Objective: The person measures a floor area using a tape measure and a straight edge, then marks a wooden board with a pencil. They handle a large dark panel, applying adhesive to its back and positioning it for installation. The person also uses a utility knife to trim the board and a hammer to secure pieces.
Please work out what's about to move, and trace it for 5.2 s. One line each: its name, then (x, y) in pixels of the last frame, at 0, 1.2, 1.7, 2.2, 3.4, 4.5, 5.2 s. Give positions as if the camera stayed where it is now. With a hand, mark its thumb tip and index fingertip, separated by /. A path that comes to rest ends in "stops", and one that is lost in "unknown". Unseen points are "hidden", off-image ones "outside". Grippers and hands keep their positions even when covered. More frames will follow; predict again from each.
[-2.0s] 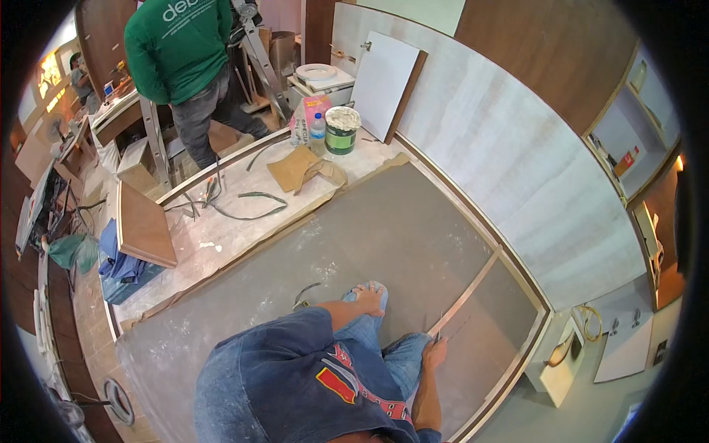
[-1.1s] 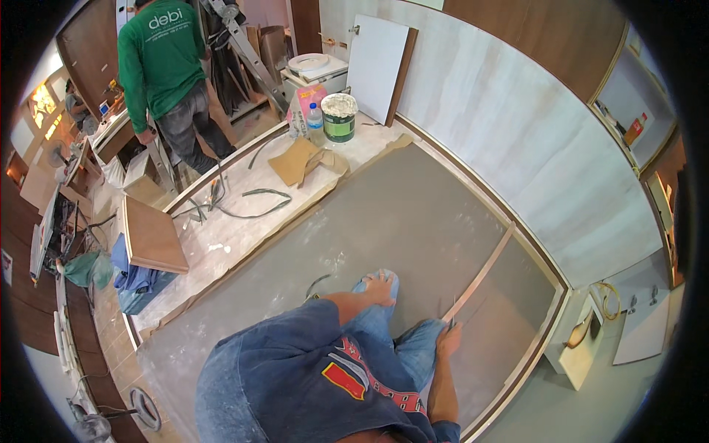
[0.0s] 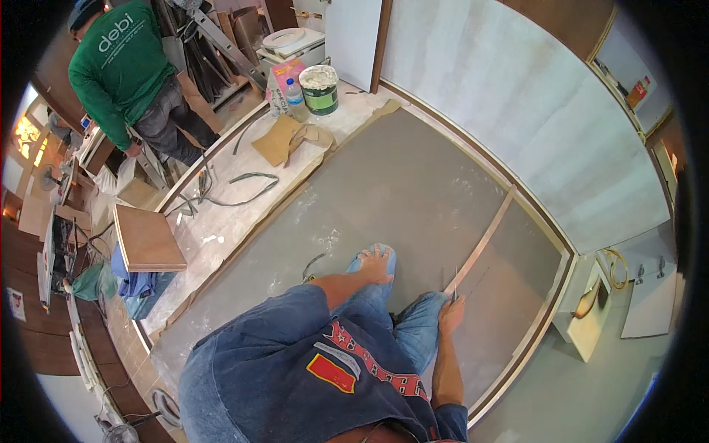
metal cutting knife: (455, 290) (499, 245) (506, 210) hidden (492, 253) (497, 240) (480, 276)
left hand: (390, 278)/(385, 248) (483, 236)/(497, 217) (481, 237)/(494, 219) (493, 230)/(492, 231) (490, 237)/(494, 230) stops
right hand: (450, 301)/(456, 299) (497, 245)/(497, 252) (505, 212)/(505, 219) (497, 227)/(498, 226) (489, 256)/(489, 263) (496, 236)/(498, 242) (477, 279)/(478, 286)

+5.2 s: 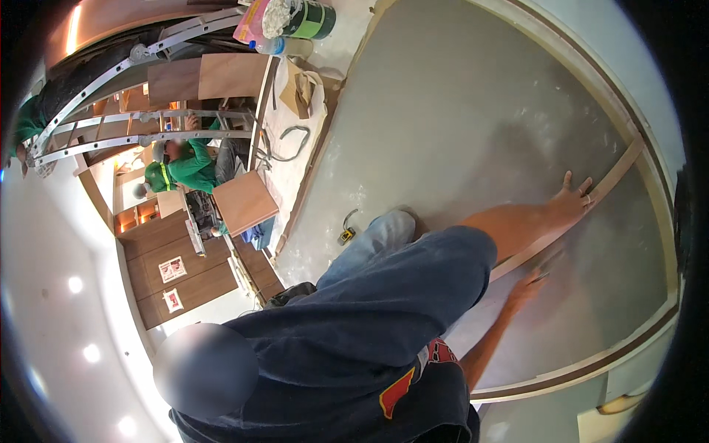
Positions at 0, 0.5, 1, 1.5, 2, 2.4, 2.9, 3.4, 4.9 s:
metal cutting knife: (548, 264) (622, 201) (613, 209) (612, 209) (623, 179) (613, 186) (493, 282) (471, 294) (458, 319)
narrow grey laminate offcut: (609, 271) (609, 271) (609, 271) (609, 271) (609, 271) (609, 271) (609, 271) (609, 271) (591, 314)
left hand: (576, 217)/(593, 204) (580, 216)/(595, 203) (580, 215)/(593, 203) (568, 211)/(588, 195) (556, 219)/(588, 193) stops
right hand: (537, 270)/(542, 274) (613, 202)/(613, 210) (602, 207)/(602, 216) (601, 209)/(604, 214) (613, 180)/(614, 188) (596, 189)/(601, 198) (483, 281)/(486, 287) (459, 296)/(463, 301) (585, 388)/(579, 387)

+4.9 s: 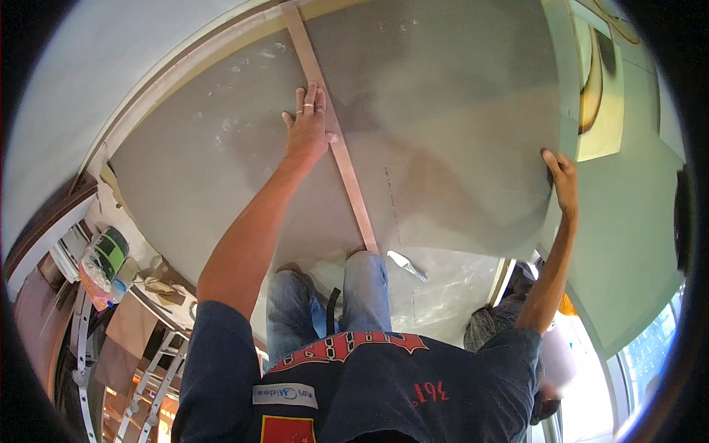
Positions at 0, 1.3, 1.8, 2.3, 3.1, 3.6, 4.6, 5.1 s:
long wooden straight-edge strip: (336, 135) (329, 220) (414, 235) (392, 372) stops
large dark laminate panel with grey back: (227, 155) (227, 155) (227, 155) (232, 176) (234, 195) (228, 203) (138, 346) (175, 361)
left hand: (332, 135)/(320, 91) (256, 239)/(242, 229) (243, 258)/(246, 256) (246, 264)/(247, 260) (269, 293)/(272, 270) (261, 292)/(256, 280) (260, 316)/(257, 289) (228, 369)/(217, 347)
right hand: (545, 154)/(542, 158) (355, 207)/(373, 189) (437, 196)/(450, 186) (366, 204)/(379, 190) (370, 201)/(375, 200) (305, 307)/(278, 305) unknown

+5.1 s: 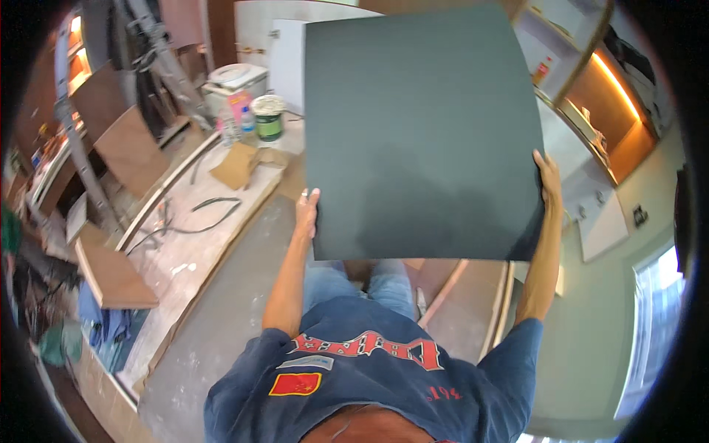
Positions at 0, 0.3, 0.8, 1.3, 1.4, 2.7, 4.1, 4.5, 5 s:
yellow and black tape measure: (288, 288) (288, 288) (288, 288) (288, 288) (288, 288) (288, 288) (338, 271) (357, 252) (340, 255)
large dark laminate panel with grey back: (421, 138) (395, 141) (385, 128) (412, 110) (424, 97) (357, 222) stops
left hand: (309, 189)/(307, 188) (287, 193)/(288, 191) (243, 195)/(253, 194) (270, 160)/(263, 155) (277, 168)/(266, 162) (295, 362)/(277, 348) (348, 269)/(337, 260) (364, 251)/(355, 241) (347, 256)/(344, 247)
right hand: (531, 147)/(527, 144) (514, 194)/(512, 190) (497, 206)/(487, 203) (529, 154)/(528, 149) (534, 132)/(535, 129) (356, 278)/(349, 262) (358, 261)/(358, 259) (376, 243)/(376, 240) (344, 247)/(348, 244)

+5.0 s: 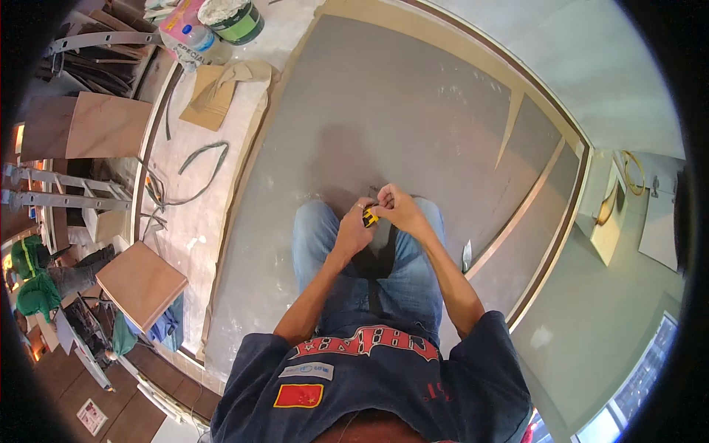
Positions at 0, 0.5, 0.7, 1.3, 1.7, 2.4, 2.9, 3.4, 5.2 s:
yellow and black tape measure: (370, 216) (305, 198) (286, 206) (278, 221) (286, 223) (284, 216) (289, 188) (433, 186) (504, 173)
left hand: (379, 220)/(374, 204) (310, 197)/(313, 196) (286, 197)/(288, 198) (282, 223)/(285, 229) (289, 228)/(292, 234) (287, 217)/(287, 226) (295, 191)/(297, 198) (433, 174)/(436, 176) (354, 113)/(352, 119)
right hand: (375, 207)/(380, 200) (447, 17)/(446, 12) (382, 47)/(383, 46) (353, 50)/(354, 53) (355, 53)/(356, 55) (355, 50)/(358, 52) (353, 40)/(351, 43) (434, 175)/(432, 168) (496, 173)/(498, 175)

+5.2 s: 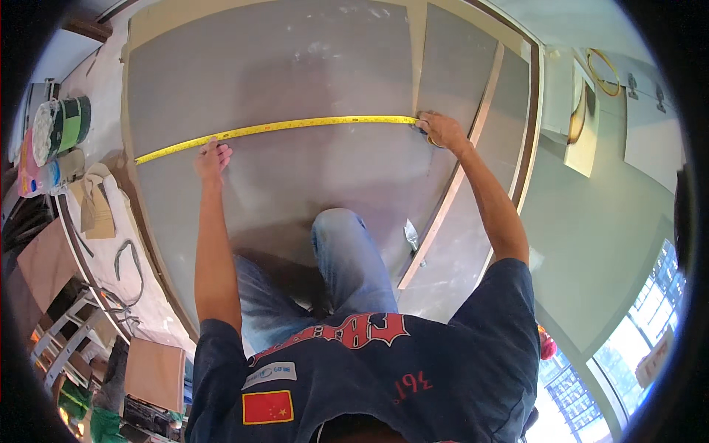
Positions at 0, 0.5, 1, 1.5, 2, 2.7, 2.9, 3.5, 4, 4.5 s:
yellow and black tape measure: (427, 125) (426, 125) (426, 125) (353, 184) (375, 268) (365, 295) (365, 295) hidden hidden hidden
large dark laminate panel with grey back: (277, 111) (277, 111) (277, 111) (277, 111) (273, 101) (271, 105) (272, 99) (290, 100) (298, 103) hidden
left hand: (214, 138)/(218, 143) (215, 138)/(217, 144) (217, 136)/(221, 140) (209, 164)/(215, 166) (166, 215)/(151, 211) (150, 207)/(152, 212) (151, 207)/(150, 208) (180, 217)/(168, 222) (150, 229)/(154, 232) (184, 389)/(195, 385)
right hand: (419, 122)/(423, 121) (417, 123)/(423, 122) (418, 124)/(423, 121) (343, 182)/(354, 156) (378, 225)/(399, 212) (347, 236)/(360, 214) (306, 228)/(306, 202) (423, 151)/(434, 145) (498, 166)/(470, 155) unknown

